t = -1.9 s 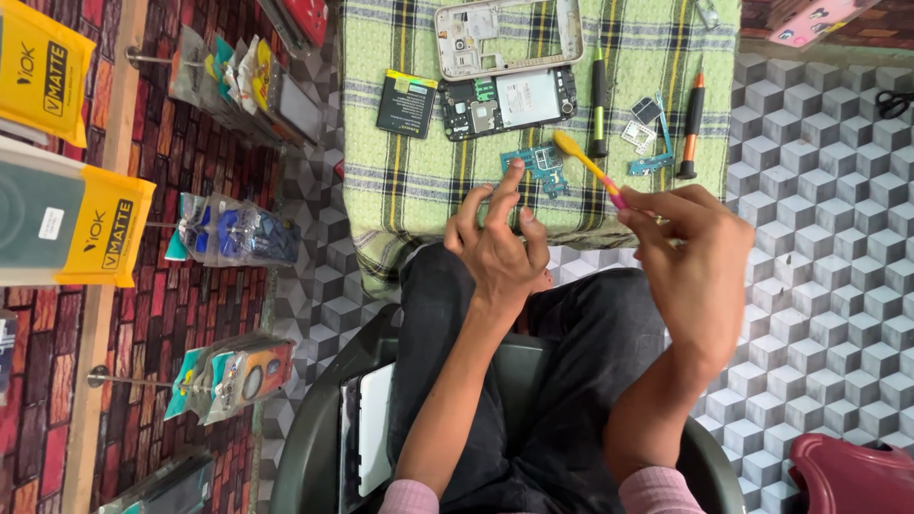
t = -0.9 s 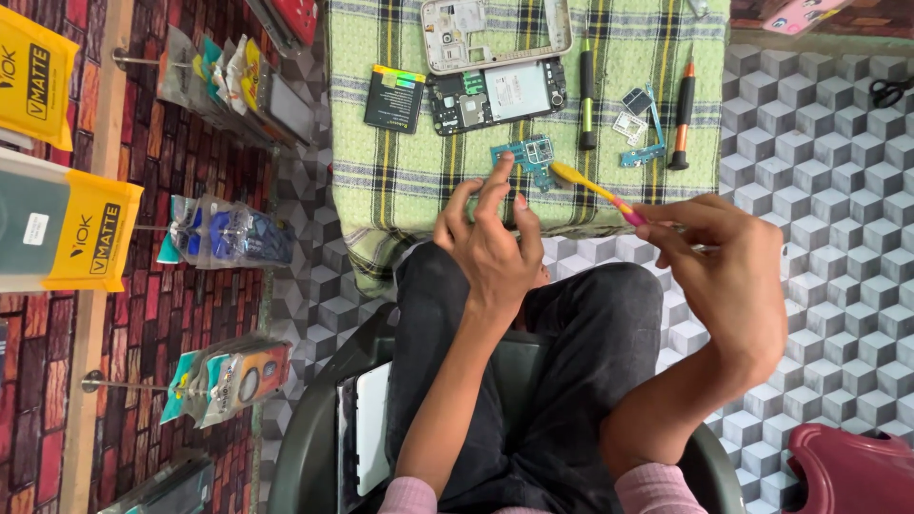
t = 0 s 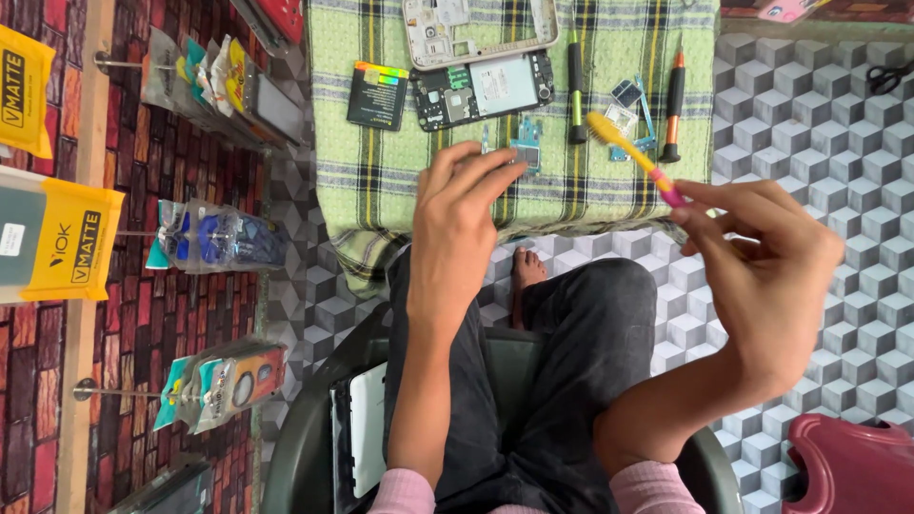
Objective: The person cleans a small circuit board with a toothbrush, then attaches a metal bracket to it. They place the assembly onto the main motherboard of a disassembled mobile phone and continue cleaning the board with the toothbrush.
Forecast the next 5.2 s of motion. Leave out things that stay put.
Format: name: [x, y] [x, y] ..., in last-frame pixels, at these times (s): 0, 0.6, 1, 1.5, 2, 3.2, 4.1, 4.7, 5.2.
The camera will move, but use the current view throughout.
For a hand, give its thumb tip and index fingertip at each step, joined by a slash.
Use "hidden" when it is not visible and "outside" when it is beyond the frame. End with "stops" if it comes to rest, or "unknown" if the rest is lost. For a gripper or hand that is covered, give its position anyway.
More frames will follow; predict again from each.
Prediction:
yellow and pink toothbrush: [665, 187] [580, 193] [593, 201] [603, 200] [594, 204] [579, 195] [565, 221] [585, 220] [587, 201]
left hand: [483, 196]/[515, 161] [467, 190]/[488, 168] [471, 185]/[489, 171] [475, 184]/[491, 172] [462, 181]/[474, 156] [471, 197]/[496, 173] [477, 192]/[495, 173] [475, 197]/[494, 170] [538, 211]/[534, 182]
right hand: [678, 209]/[685, 179] [600, 208]/[599, 185] [613, 215]/[610, 191] [623, 213]/[619, 192] [605, 215]/[606, 194] [581, 216]/[590, 201] [569, 247]/[575, 227] [602, 239]/[603, 221] [606, 216]/[603, 197]

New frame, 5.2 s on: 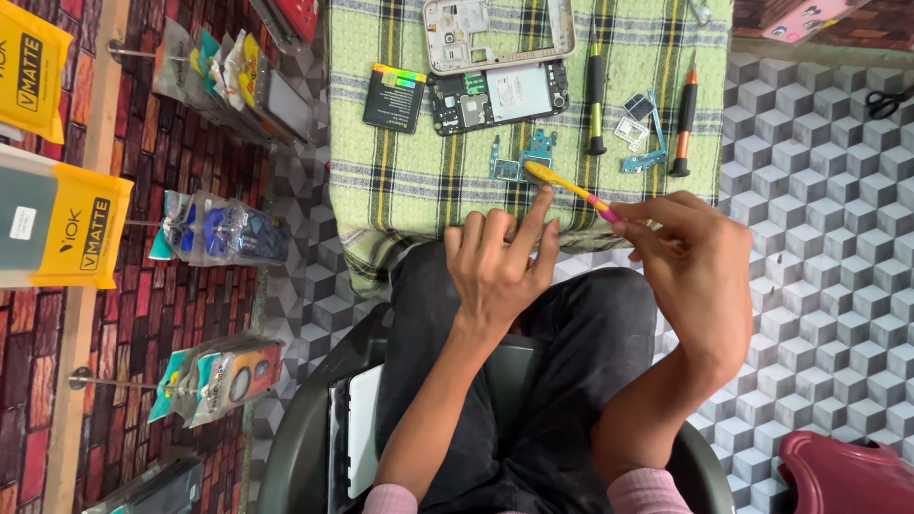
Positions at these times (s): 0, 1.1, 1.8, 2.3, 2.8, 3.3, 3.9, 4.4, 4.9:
yellow and pink toothbrush: [601, 207] [588, 191] [713, 126] [706, 110] [700, 81] [631, 79] [595, 136] [627, 206] [639, 205]
small blue circuit board: [524, 161] [524, 161] [539, 162] [516, 166] [514, 158] [499, 159] [503, 151] stops
square metal shield with dark underside: [638, 107] [638, 107] [638, 107] [638, 107] [638, 107] [600, 134] [556, 165] stops
left hand: [551, 216]/[548, 186] [541, 206]/[542, 183] [558, 186]/[533, 132] [494, 159]/[497, 132] [494, 161]/[509, 119] [459, 170]/[473, 126] [516, 186]/[534, 157] [525, 192]/[552, 177] [515, 206]/[556, 178]
right hand: [620, 223]/[618, 204] [601, 199]/[599, 175] [709, 156]/[727, 137] [716, 138]/[727, 120] [693, 109]/[693, 83] [630, 95]/[639, 64] [562, 156]/[595, 132] [650, 216]/[641, 190] [650, 216]/[646, 188]

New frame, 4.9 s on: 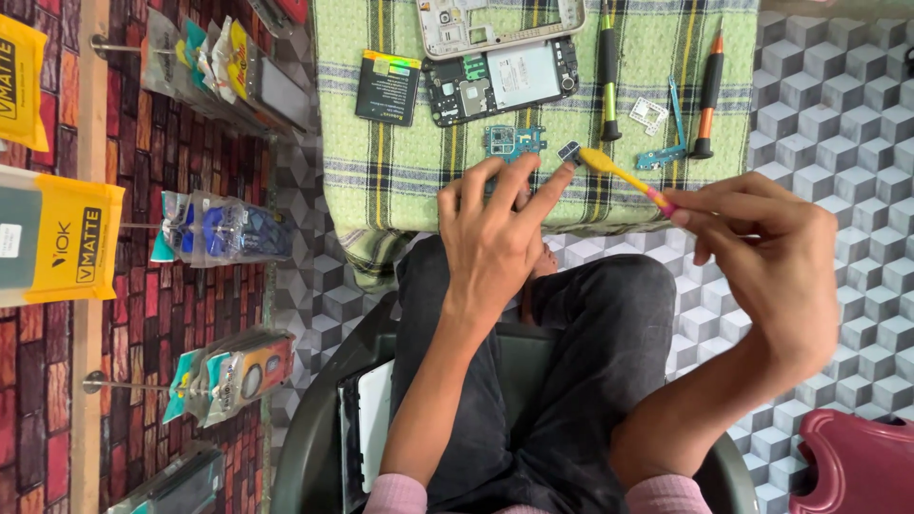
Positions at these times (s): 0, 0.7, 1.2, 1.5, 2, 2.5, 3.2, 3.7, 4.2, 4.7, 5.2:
yellow and pink toothbrush: [660, 200] [700, 169] [686, 180] [717, 94] [796, 63] [760, 72] [656, 90] stops
square metal shield with dark underside: [570, 153] [572, 159] [562, 147] [572, 161] [560, 160] [557, 158] [559, 157] [586, 184] [573, 155] [556, 158] [539, 148]
left hand: [524, 200]/[568, 170] [574, 186]/[559, 135] [557, 155]/[555, 119] [554, 175]/[568, 159] [556, 177]/[559, 162] [549, 174]/[555, 158] [549, 181]/[559, 160] [553, 200]/[565, 183] [536, 180]/[493, 119] [546, 182]/[535, 141] [524, 153]/[529, 127]
right hand: [671, 210]/[667, 180] [703, 210]/[711, 171] [699, 207]/[706, 178] [723, 140]/[728, 116] [808, 103]/[803, 104] [758, 113]/[764, 106] [766, 125]/[755, 140] [598, 186]/[599, 165] [580, 172]/[587, 143] [569, 180]/[571, 146] [555, 153]/[546, 123]

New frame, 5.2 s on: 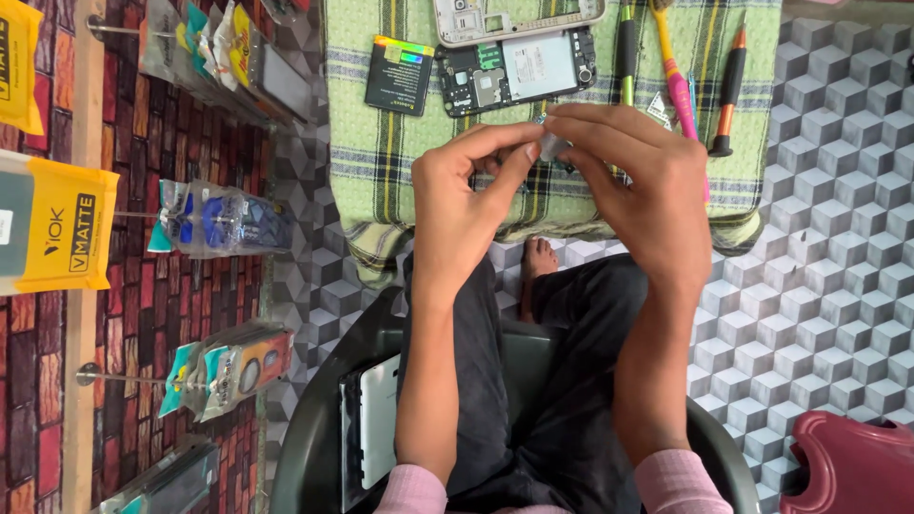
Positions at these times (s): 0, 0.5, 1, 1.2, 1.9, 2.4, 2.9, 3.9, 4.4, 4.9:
square metal shield with dark underside: [551, 144] [539, 132] [535, 133] stops
left hand: [535, 149]/[541, 124] [498, 135]/[509, 114] [504, 149]/[519, 127] [504, 149]/[516, 130] [500, 147]/[513, 128] [500, 149]/[513, 126] [501, 151]/[514, 123] [499, 156]/[519, 126] [489, 188]/[523, 135] [518, 182]/[503, 103]
right hand: [566, 150]/[560, 119] [568, 138]/[556, 129] [564, 144]/[539, 132] [563, 141]/[539, 127] [548, 137]/[526, 114] [545, 129]/[540, 109] [548, 135]/[533, 117] [552, 133]/[537, 124] [559, 159]/[532, 136] [538, 150]/[541, 113]

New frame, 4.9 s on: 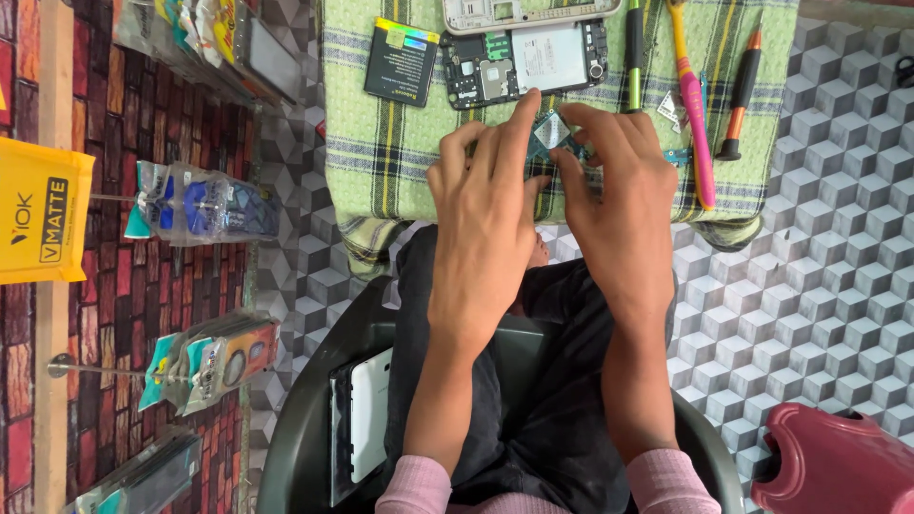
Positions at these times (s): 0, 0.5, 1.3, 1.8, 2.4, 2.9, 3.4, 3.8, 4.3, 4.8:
small blue circuit board: [551, 140] [554, 148] [555, 145] [561, 163] [565, 150] [554, 137] stops
square metal shield with dark underside: [551, 131] [572, 142] hidden hidden hidden hidden hidden hidden hidden hidden
silver metal bracket with cutouts: [670, 110] [670, 110] [670, 110] [670, 110] [670, 110] [679, 113] [688, 115] [689, 106] [733, 113] [575, 161]
left hand: [537, 182]/[529, 99] [562, 155]/[557, 116] [513, 166]/[530, 114] [534, 164]/[512, 94] [571, 194]/[565, 111] [578, 197]/[545, 92] [569, 200]/[540, 99] [567, 197]/[541, 98] [572, 175]/[550, 101] [582, 183]/[570, 128]
right hand: [561, 150]/[566, 111] [584, 160]/[585, 132] [581, 157]/[571, 139] [671, 160]/[648, 145] [680, 132]/[672, 110] [674, 120]/[670, 97] [675, 121]/[679, 110] [688, 109]/[698, 104] [722, 126]/[730, 117] [591, 175]/[594, 164]

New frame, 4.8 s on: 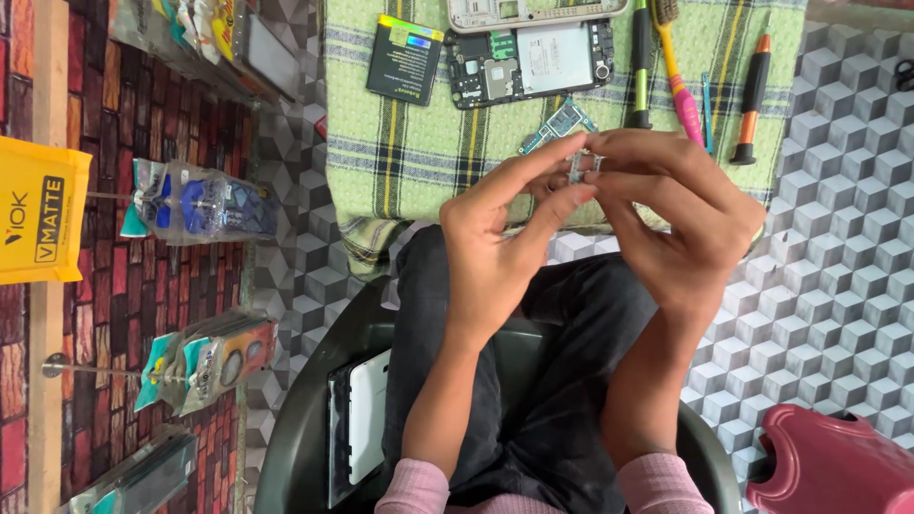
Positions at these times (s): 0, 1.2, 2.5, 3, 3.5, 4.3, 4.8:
silver metal bracket with cutouts: [583, 167] [546, 145] stops
left hand: [587, 188]/[575, 133] [515, 175]/[529, 141] [539, 177]/[530, 140] [537, 175]/[531, 138] [536, 173]/[530, 140] [509, 182]/[532, 147] [509, 180]/[527, 146]
right hand: [596, 179]/[600, 169] [583, 155]/[571, 143] [551, 160]/[562, 127] [557, 156]/[564, 130] [556, 153]/[563, 140] [581, 157]/[563, 137] [570, 148]/[573, 136]

